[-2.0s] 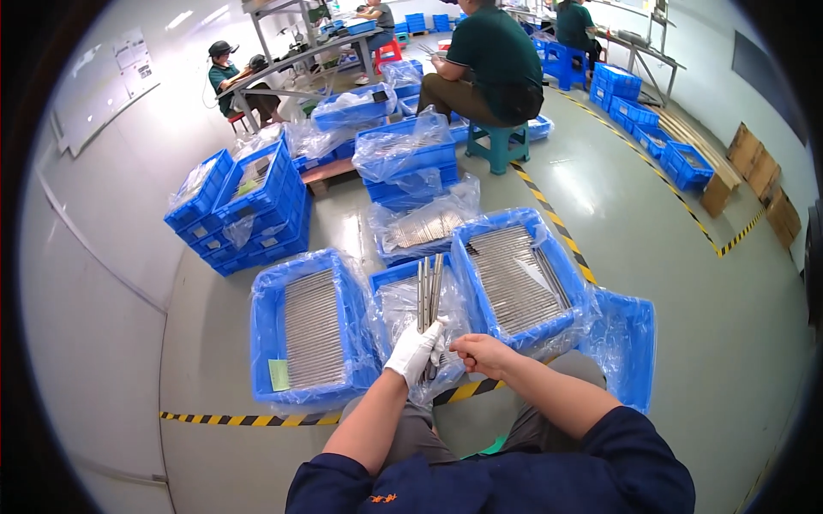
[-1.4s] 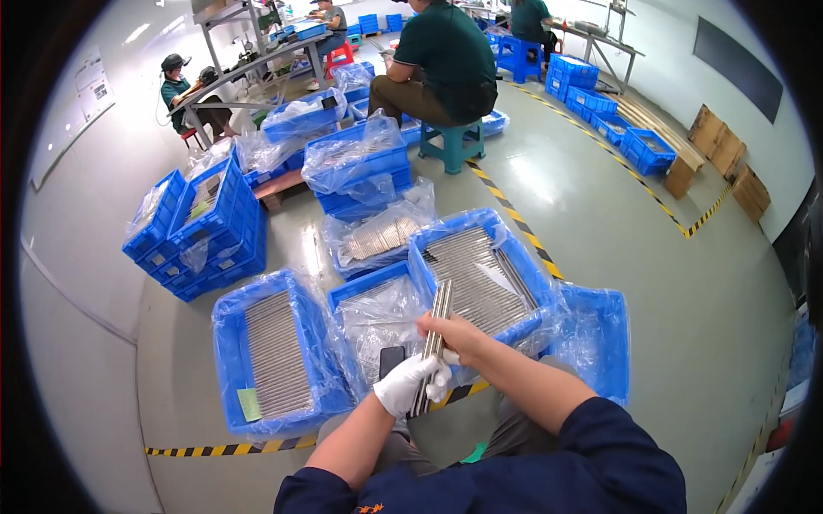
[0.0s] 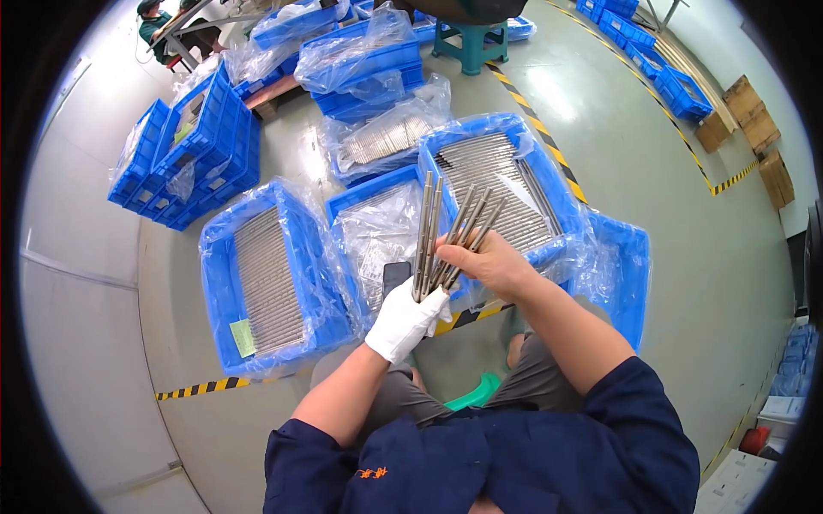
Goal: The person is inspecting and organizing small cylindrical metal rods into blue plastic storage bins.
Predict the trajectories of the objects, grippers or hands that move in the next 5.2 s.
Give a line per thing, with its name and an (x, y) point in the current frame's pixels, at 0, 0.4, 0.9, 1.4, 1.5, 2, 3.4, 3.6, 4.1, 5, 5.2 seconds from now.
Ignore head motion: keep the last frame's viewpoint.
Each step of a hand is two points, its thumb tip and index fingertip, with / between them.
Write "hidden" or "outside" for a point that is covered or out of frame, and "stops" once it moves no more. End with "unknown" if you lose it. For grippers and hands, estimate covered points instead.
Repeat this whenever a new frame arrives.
bundle of steel rods: (440, 253) (448, 247) (415, 253) (407, 252) (431, 267) (482, 250) (418, 248) (417, 256) (429, 260) (450, 276) (449, 279)
small metal ring gauge: hidden hidden hidden hidden hidden hidden (506, 195) (495, 206) (533, 201) (522, 223) (521, 231)
left hand: (445, 290)/(445, 297) (452, 289)/(450, 294) (419, 260)/(443, 268) (435, 278)/(443, 272) (458, 306)/(462, 302) (413, 257)/(447, 258) (431, 279)/(436, 295) (428, 286)/(434, 304) (423, 290)/(433, 287) (439, 313)/(447, 321) (441, 316)/(446, 316)
right hand: (438, 249)/(430, 252) (481, 201)/(469, 203) (457, 264)/(442, 250) (452, 259)/(440, 229) (446, 262)/(435, 240) (465, 230)/(467, 234) (509, 197)/(493, 177) (496, 215)/(490, 188) (535, 216)/(519, 193) (525, 234)/(510, 205) (524, 244)/(510, 215)

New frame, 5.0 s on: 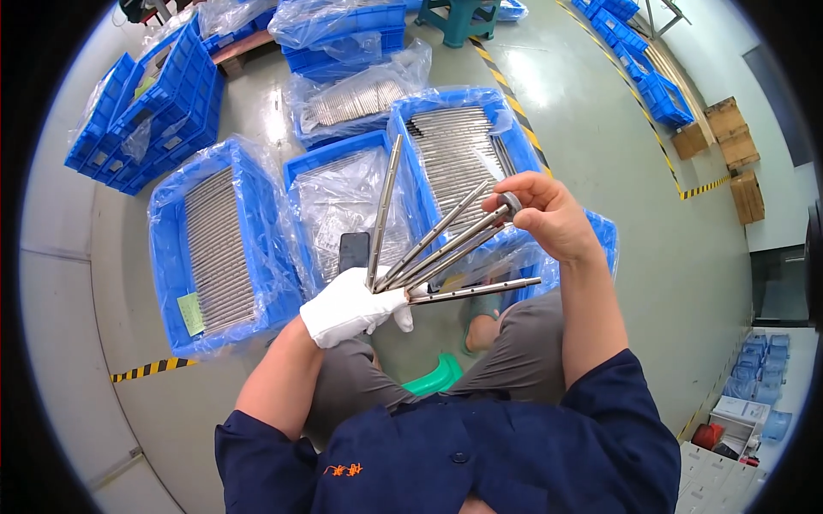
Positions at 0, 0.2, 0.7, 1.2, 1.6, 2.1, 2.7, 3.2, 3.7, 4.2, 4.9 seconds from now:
bundle of steel rods: (422, 254) (419, 258) (419, 257) (433, 269) (437, 276) (462, 303) (460, 301) (416, 258) (419, 286) (462, 219) (391, 231)
small metal ring gauge: (511, 204) (507, 212) (504, 213) (506, 205) (496, 218) (510, 222) (492, 240) hidden hidden hidden hidden
left hand: (409, 295)/(415, 304) (410, 299)/(413, 298) (408, 297)/(411, 305) (412, 306)/(412, 318) (416, 312)/(420, 316) (433, 333)/(428, 332) (434, 336)/(432, 336) (427, 298)/(418, 307) (414, 299)/(427, 317) (403, 236)/(436, 251) (402, 266)/(406, 262)
right hand: (514, 216)/(498, 183) (510, 227)/(496, 193) (500, 236)/(490, 200) (507, 217)/(493, 194) (501, 228)/(490, 201) (511, 236)/(494, 208) (497, 254)/(486, 223) (532, 172)/(528, 162) (411, 277)/(408, 270) (427, 224)/(424, 233) (459, 232)/(432, 214)

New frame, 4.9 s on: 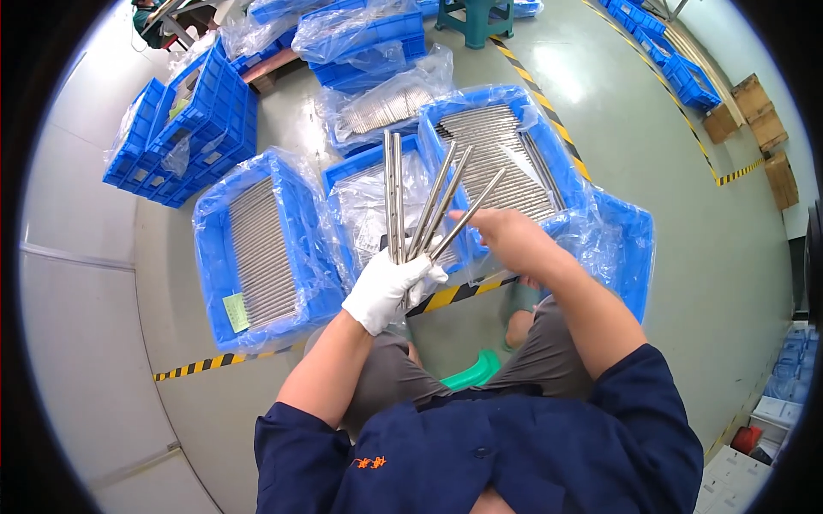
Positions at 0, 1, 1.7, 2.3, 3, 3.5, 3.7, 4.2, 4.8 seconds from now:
bundle of steel rods: (419, 225) (439, 228) (440, 233) (454, 247) (482, 289) (490, 292) (492, 293) (494, 290) (495, 282)
small metal ring gauge: hidden (542, 171) (519, 202) (518, 197) (516, 186) (529, 198) (523, 184) (532, 209) (542, 181)
left hand: (430, 257)/(435, 254) (430, 266)/(430, 280) (434, 266)/(431, 279) (438, 283)/(436, 289) (457, 298)/(456, 326) (463, 304)/(458, 333) (466, 305)/(454, 337) (477, 310)/(477, 332) (474, 304)/(477, 321)
right hand: (485, 224)/(459, 208) (543, 183)/(527, 155) (523, 224)/(511, 187) (522, 216)/(511, 188) (521, 190)/(505, 180) (531, 205)/(518, 185) (529, 192)/(512, 175) (536, 229)/(523, 199) (540, 190)/(530, 170)

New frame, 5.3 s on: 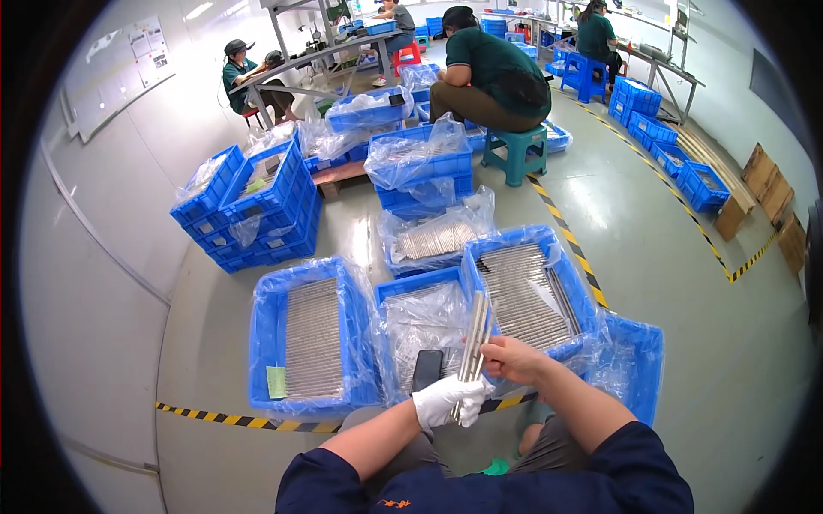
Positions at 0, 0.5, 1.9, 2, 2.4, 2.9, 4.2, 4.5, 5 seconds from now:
bundle of steel rods: (472, 356) (500, 349) (316, 383) (321, 391) (329, 391) (327, 395) hidden hidden hidden
left hand: (486, 382)/(488, 391) (455, 358)/(485, 359) (287, 384)/(290, 380) (294, 388)/(297, 384) (319, 399)/(318, 387) (325, 386)/(322, 376) (482, 306)/(476, 290) (544, 304)/(546, 295) (537, 288)/(546, 281)
right hand: (479, 345)/(467, 343) (487, 332)/(494, 341) (516, 303)/(509, 310) (515, 303)/(509, 311) (516, 305)/(510, 312) (517, 308)/(509, 314) (505, 387)/(502, 386) (569, 367)/(565, 368) (591, 358)/(585, 356)

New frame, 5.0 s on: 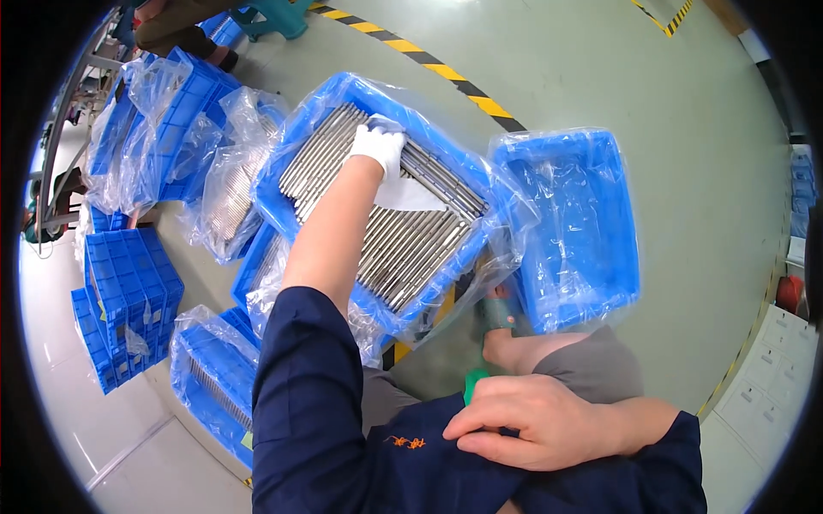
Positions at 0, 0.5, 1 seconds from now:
left hand: (387, 163)/(397, 140) (388, 162)/(399, 154) (422, 167)/(419, 170)
right hand: (469, 446)/(460, 434) (484, 445)/(467, 434) (470, 465)/(459, 454)

